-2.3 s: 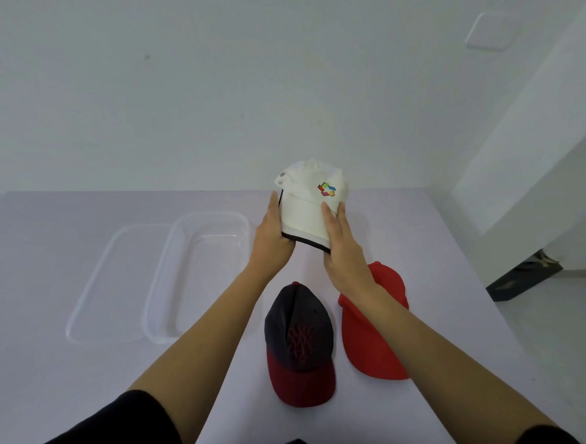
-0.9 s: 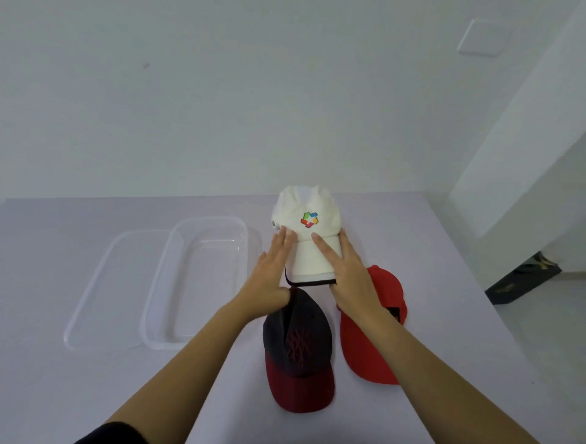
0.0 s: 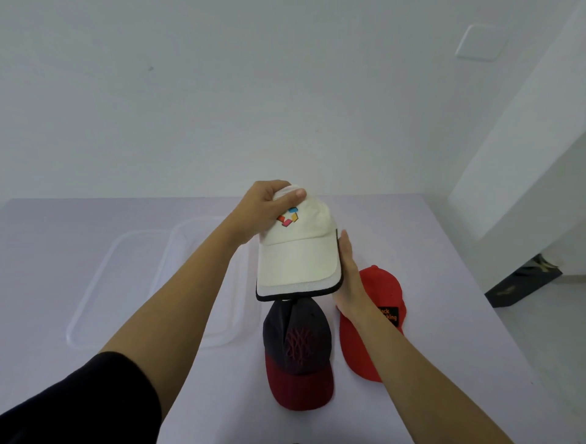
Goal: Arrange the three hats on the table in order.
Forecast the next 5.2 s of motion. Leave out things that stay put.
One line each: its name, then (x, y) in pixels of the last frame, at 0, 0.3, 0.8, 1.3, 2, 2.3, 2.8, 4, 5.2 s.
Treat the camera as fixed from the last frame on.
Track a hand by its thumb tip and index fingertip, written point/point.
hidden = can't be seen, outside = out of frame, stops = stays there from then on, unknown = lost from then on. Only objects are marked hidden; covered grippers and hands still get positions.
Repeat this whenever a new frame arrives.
white cap with colorful logo: (298, 242) (294, 240) (311, 219) (307, 235) (298, 239) (301, 239) (298, 251) (297, 241) (297, 257)
left hand: (304, 191)/(291, 211) (307, 194)/(284, 206) (290, 222)/(297, 223) (277, 223)/(256, 203) (288, 207)/(288, 197) (300, 209)/(299, 206) (304, 219)/(294, 219) (285, 247)/(289, 249) (294, 263)/(285, 247)
right hand: (338, 232)/(324, 229) (319, 238)/(297, 230) (328, 228)/(317, 214) (320, 252)/(311, 245) (313, 259)/(307, 250) (313, 258)/(309, 247) (302, 266)/(305, 252) (312, 244)/(307, 251) (301, 272)/(309, 241)

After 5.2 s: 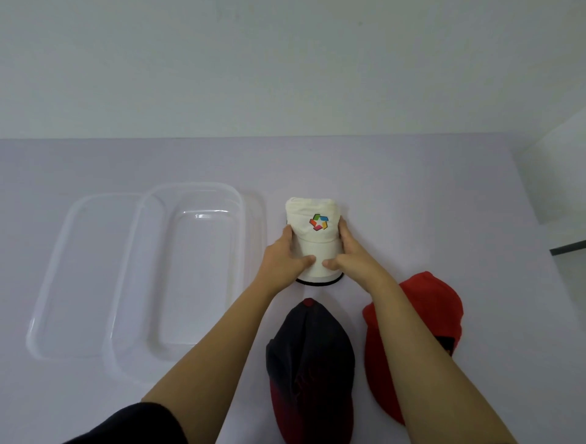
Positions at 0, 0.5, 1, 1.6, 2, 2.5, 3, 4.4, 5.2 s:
red cap with black patch: (417, 344) (417, 344) (417, 344) (417, 344) (423, 351) (445, 370) (438, 378) (424, 375) (424, 375)
left hand: (312, 255)/(300, 226) (303, 214)/(300, 202) (305, 210)/(306, 214) (295, 196)/(293, 184) (429, 327)/(399, 302) (437, 321)/(435, 319) (421, 312)/(416, 335) (408, 294)/(408, 305) (313, 358)/(307, 346)
right hand: (322, 266)/(334, 215) (322, 224)/(317, 194) (317, 222)/(324, 215) (397, 207)/(391, 191) (467, 347)/(458, 299) (468, 325)/(450, 314) (484, 315)/(482, 340) (478, 295)/(473, 275) (317, 378)/(316, 335)

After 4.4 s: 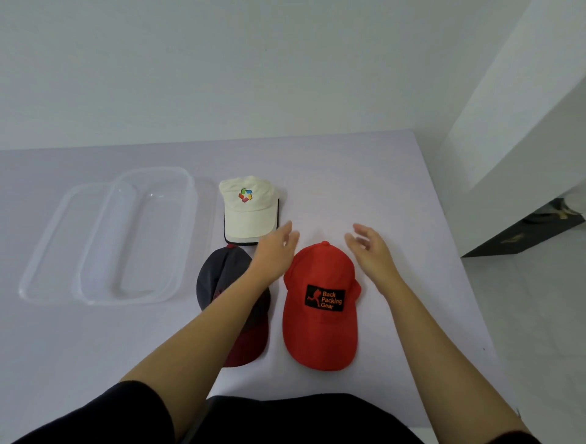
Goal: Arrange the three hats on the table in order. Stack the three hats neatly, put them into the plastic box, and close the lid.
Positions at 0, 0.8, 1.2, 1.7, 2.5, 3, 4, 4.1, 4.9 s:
dark gray cap with maroon brim: (232, 300) (230, 309) (228, 307) (221, 304) (178, 306) (99, 232) (142, 254) stops
left hand: (287, 228)/(291, 238) (218, 278)/(221, 277) (215, 275)/(225, 268) (181, 232)/(203, 258) (172, 236)/(190, 243) (92, 178)/(113, 184) (130, 198)/(130, 186) (128, 185)/(130, 172) (320, 277)/(313, 263)
right hand: (347, 233)/(351, 223) (223, 296)/(233, 274) (223, 291)/(229, 265) (244, 243)/(232, 257) (210, 243)/(194, 251) (157, 267)/(185, 255) (157, 261)/(189, 246) (164, 250)/(196, 234) (292, 309)/(351, 272)

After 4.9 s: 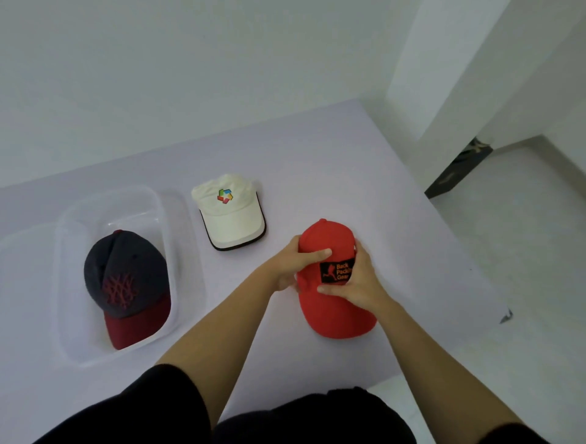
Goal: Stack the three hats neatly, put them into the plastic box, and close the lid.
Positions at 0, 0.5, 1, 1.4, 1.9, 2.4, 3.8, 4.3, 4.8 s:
white cap with colorful logo: (230, 211) (230, 211) (230, 211) (230, 211) (230, 211) (230, 211) (227, 217) (184, 208) (74, 218)
red cap with black patch: (331, 277) (305, 269) (48, 242) outside outside (108, 246) (115, 234) stops
dark gray cap with maroon brim: (127, 288) (127, 288) (127, 288) (124, 292) (124, 294) (125, 302) (139, 303) stops
left hand: (331, 251)/(315, 242) (294, 243)/(294, 232) outside/(34, 204) outside outside (89, 248)/(103, 253) (223, 204)/(211, 202) (169, 185)/(167, 172) (51, 195)/(74, 189)
right hand: (314, 289)/(351, 240) (278, 276)/(323, 219) (86, 289)/(160, 192) (95, 305)/(131, 229) (100, 306)/(120, 268) (100, 313)/(122, 268) (212, 247)/(253, 212) (188, 199)/(204, 194) (81, 195)/(103, 198)

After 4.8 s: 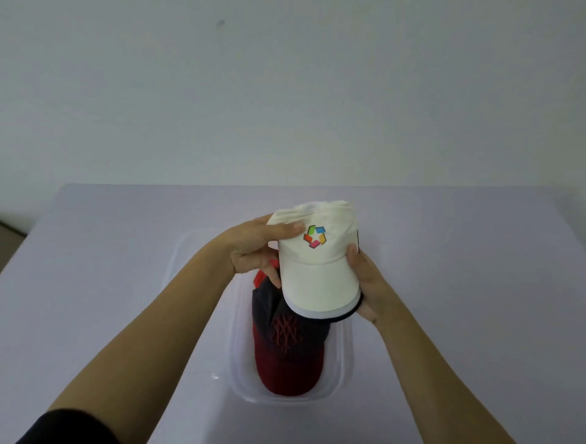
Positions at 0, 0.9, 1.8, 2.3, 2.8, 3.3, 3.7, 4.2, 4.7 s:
white cap with colorful logo: (318, 259) (270, 203) (291, 244) (283, 241) stops
red cap with black patch: (265, 274) (274, 276) (286, 269) (286, 266) (280, 262) stops
clear plastic lid: (201, 298) (201, 298) (201, 298) (201, 298) (201, 298) (201, 298) (201, 298) (195, 292) (223, 237)
left hand: (302, 231)/(306, 224) (263, 193)/(254, 194) (275, 236)/(265, 244) (264, 260)/(265, 257) (276, 294)/(272, 274) (276, 291)/(264, 270) (190, 292)/(158, 283) (167, 292)/(141, 289) (162, 243)/(145, 215)
right hand: (339, 243)/(320, 237) (283, 338)/(292, 256) (310, 241)/(315, 239) (309, 265)/(323, 272) (293, 310)/(301, 274) (292, 298)/(298, 269) (318, 297)/(337, 274) (331, 311)/(341, 280) (296, 230)/(315, 200)

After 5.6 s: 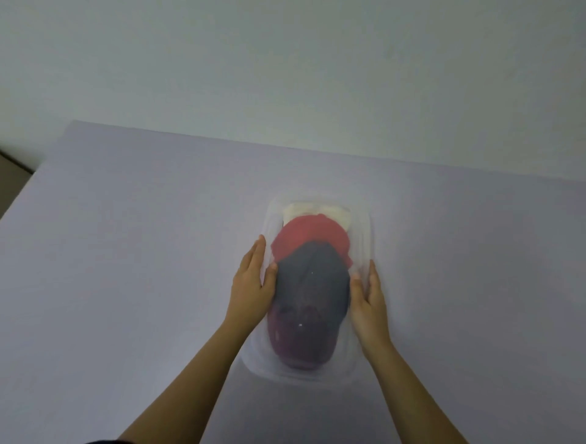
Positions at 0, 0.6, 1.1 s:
clear plastic lid: (311, 289) (312, 284) (317, 279)
left hand: (273, 260)/(260, 234) (275, 260)/(266, 233) (275, 303)/(270, 297)
right hand: (356, 273)/(372, 257) (353, 268)/(373, 251) (340, 331)/(374, 303)

